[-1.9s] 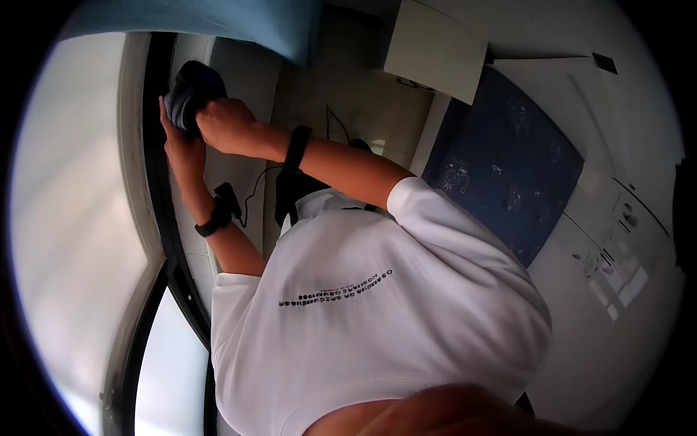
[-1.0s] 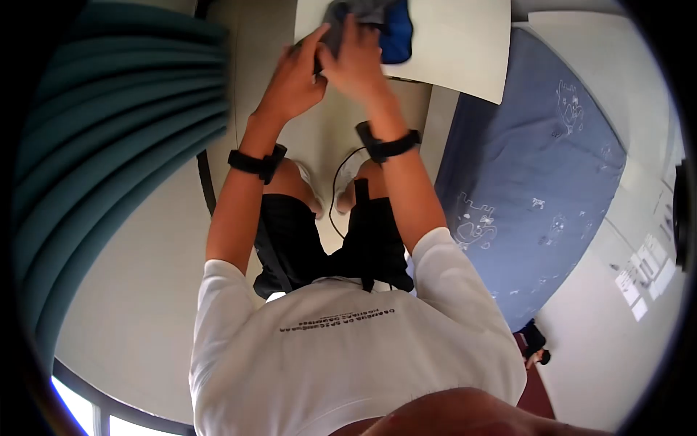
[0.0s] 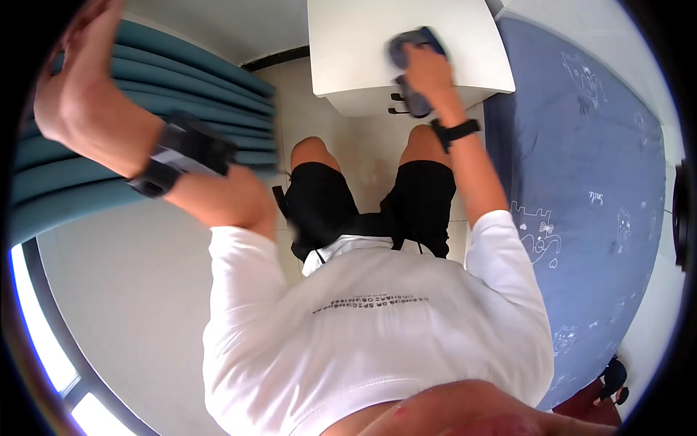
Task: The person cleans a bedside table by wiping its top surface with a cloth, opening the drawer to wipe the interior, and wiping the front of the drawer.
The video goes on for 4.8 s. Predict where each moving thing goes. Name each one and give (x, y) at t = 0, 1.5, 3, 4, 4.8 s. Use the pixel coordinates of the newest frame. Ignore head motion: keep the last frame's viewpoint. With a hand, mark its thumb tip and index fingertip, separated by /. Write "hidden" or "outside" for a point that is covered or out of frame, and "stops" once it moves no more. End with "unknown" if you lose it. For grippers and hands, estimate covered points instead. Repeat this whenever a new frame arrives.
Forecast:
blue and grey cleaning cloth: (417, 60) (352, 34) outside (437, 35) (356, 45)
right hand: (426, 62)/(424, 44) (331, 31)/(330, 22) outside (423, 48)/(437, 34) (341, 38)/(346, 34)

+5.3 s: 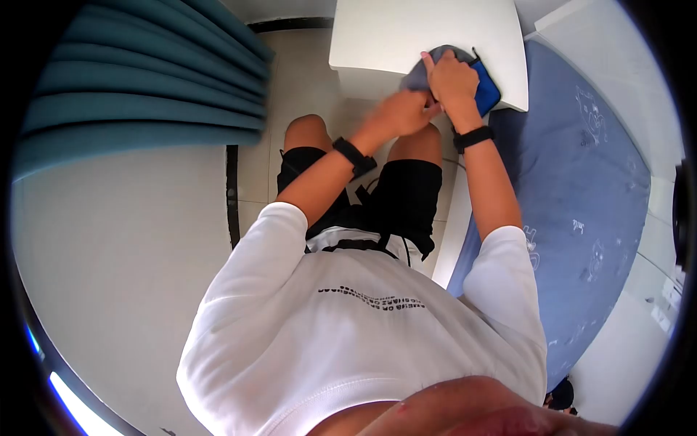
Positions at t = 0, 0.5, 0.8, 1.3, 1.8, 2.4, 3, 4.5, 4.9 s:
blue and grey cleaning cloth: (455, 78) (395, 54) (420, 55) (459, 69) (410, 33) (440, 45) (425, 58) (392, 36) (421, 52)
left hand: (439, 109)/(431, 100) (377, 83)/(372, 81) (394, 77)/(400, 52) (441, 95)/(448, 74) (405, 72)/(395, 32) (416, 90)/(428, 44) (392, 88)/(409, 35) (369, 77)/(361, 28) (393, 83)/(391, 43)
right hand: (424, 56)/(450, 65) (360, 32)/(385, 33) (417, 57)/(432, 47) (461, 74)/(471, 71) (408, 35)/(416, 25) (439, 49)/(450, 28) (437, 106)/(449, 59) (392, 55)/(402, 27) (434, 83)/(444, 47)

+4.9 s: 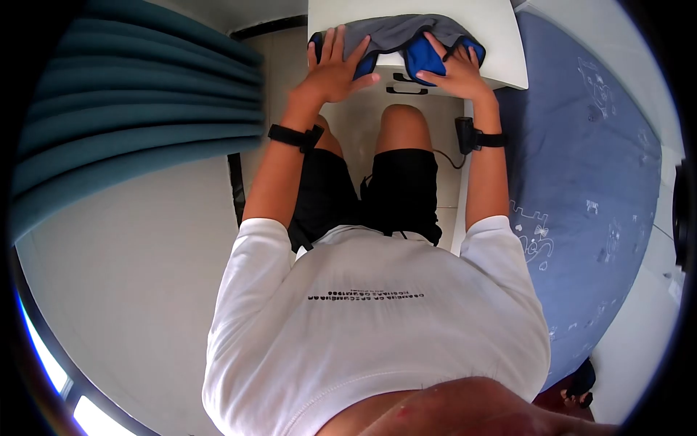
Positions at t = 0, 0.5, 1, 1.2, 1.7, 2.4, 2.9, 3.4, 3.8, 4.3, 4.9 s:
blue and grey cleaning cloth: (401, 41) (392, 20) (430, 27) (438, 49) (438, 10) (342, 8) (392, 22) (411, 24) (491, 37) (474, 47) (422, 39)
left hand: (376, 78)/(367, 36) (375, 29)/(369, 7) (407, 36)/(406, 15) (414, 56)/(414, 33) (432, 37)/(426, 14) (327, 30)/(317, 12) (347, 40)/(338, 20) (366, 12)/outside (461, 54)/(464, 18) (433, 75)/(455, 46) (401, 75)/(409, 43)
right hand: (420, 71)/(426, 32) (394, 41)/(407, 15) (435, 37)/(454, 20) (452, 63)/(474, 50) (434, 16)/(443, 2) (333, 31)/(340, 6) (424, 34)/(436, 9) (442, 60)/(459, 36) (500, 64)/(514, 46) (497, 80)/(505, 45) (424, 70)/(439, 36)

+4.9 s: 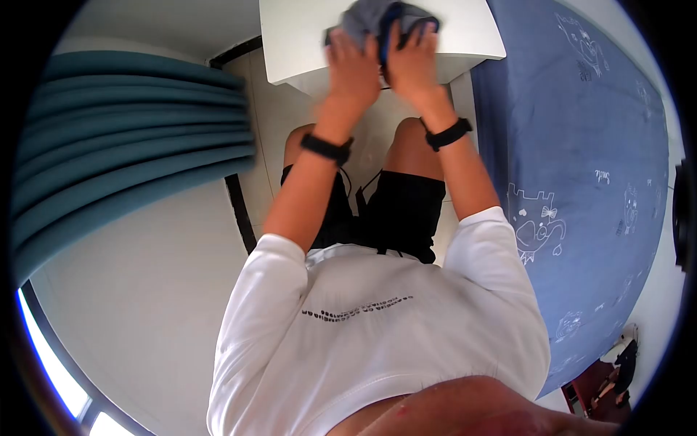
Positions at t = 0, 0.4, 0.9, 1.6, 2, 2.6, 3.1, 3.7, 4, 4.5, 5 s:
blue and grey cleaning cloth: (381, 26) (450, 35) (335, 34) (312, 38) (331, 26) (317, 50) (274, 56) (288, 64) (305, 37) (360, 42) (413, 13)
left hand: (368, 67)/(369, 32) (413, 81)/(433, 47) (310, 78)/(304, 39) (305, 80)/(296, 43) (291, 73)/(294, 30) (301, 71)/(277, 42) (287, 78)/(278, 37) (299, 76)/(290, 68) (288, 66)/(283, 29) (328, 71)/(337, 39) (406, 56)/(402, 6)
right hand: (392, 57)/(398, 18) (456, 58)/(474, 22) (371, 58)/(366, 34) (325, 59)/(325, 23) (367, 27)/outside (325, 70)/(325, 35) (283, 39)/(300, 4) (284, 75)/(287, 41) (306, 80)/(301, 53) (340, 85)/(355, 54) (411, 49)/(425, 26)

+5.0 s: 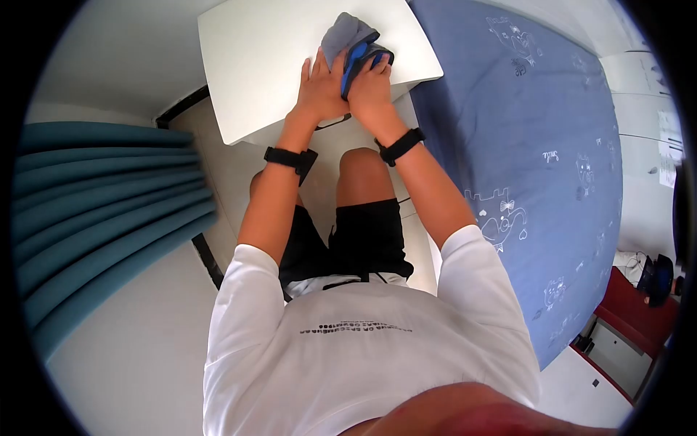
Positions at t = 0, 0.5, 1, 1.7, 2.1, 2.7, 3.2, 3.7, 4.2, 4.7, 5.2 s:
blue and grey cleaning cloth: (354, 50) (331, 74) (268, 97) (273, 93) (296, 87) (321, 75) (324, 81) (323, 82) (313, 74) (326, 54) (363, 50)
left hand: (352, 96)/(343, 46) (325, 121)/(301, 84) (238, 117)/(227, 97) (244, 105)/(249, 86) (298, 104)/(272, 78) (305, 79)/(292, 55) (303, 90)/(280, 68) (300, 101)/(288, 77) (297, 101)/(271, 68) (322, 60)/(300, 42) (347, 62)/(330, 37)
right hand: (355, 86)/(365, 60) (360, 85)/(354, 49) (281, 96)/(290, 50) (288, 92)/(297, 34) (341, 94)/(345, 32) (355, 58)/(373, 21) (366, 68)/(374, 36) (378, 56)/(399, 47) (346, 74)/(365, 40) (343, 47)/(349, 21) (373, 40)/(374, 22)

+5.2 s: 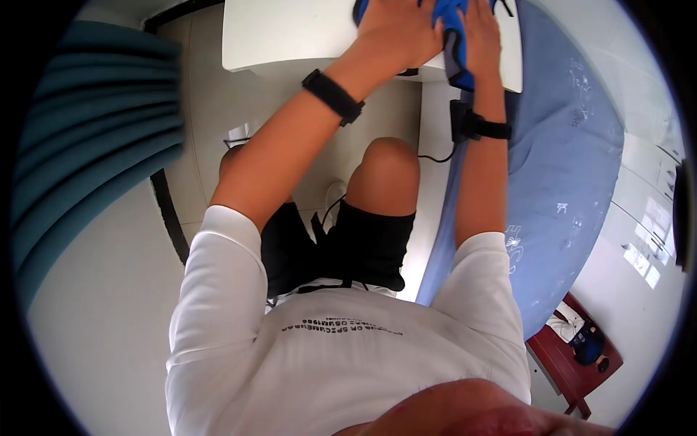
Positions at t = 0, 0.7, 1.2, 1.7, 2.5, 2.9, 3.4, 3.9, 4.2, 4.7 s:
blue and grey cleaning cloth: (449, 24) (492, 63) hidden hidden (304, 121) (351, 115) (344, 151) (371, 138) (333, 149) (396, 136)
white drawer with black handle: (347, 80) (347, 80) (347, 80) (347, 80) (347, 80) (343, 91) (337, 117) (338, 130) (344, 134) (341, 142)
left hand: (429, 28)/outside (439, 37)/(427, 2) unknown
right hand: (460, 18)/outside (481, 2)/outside unknown

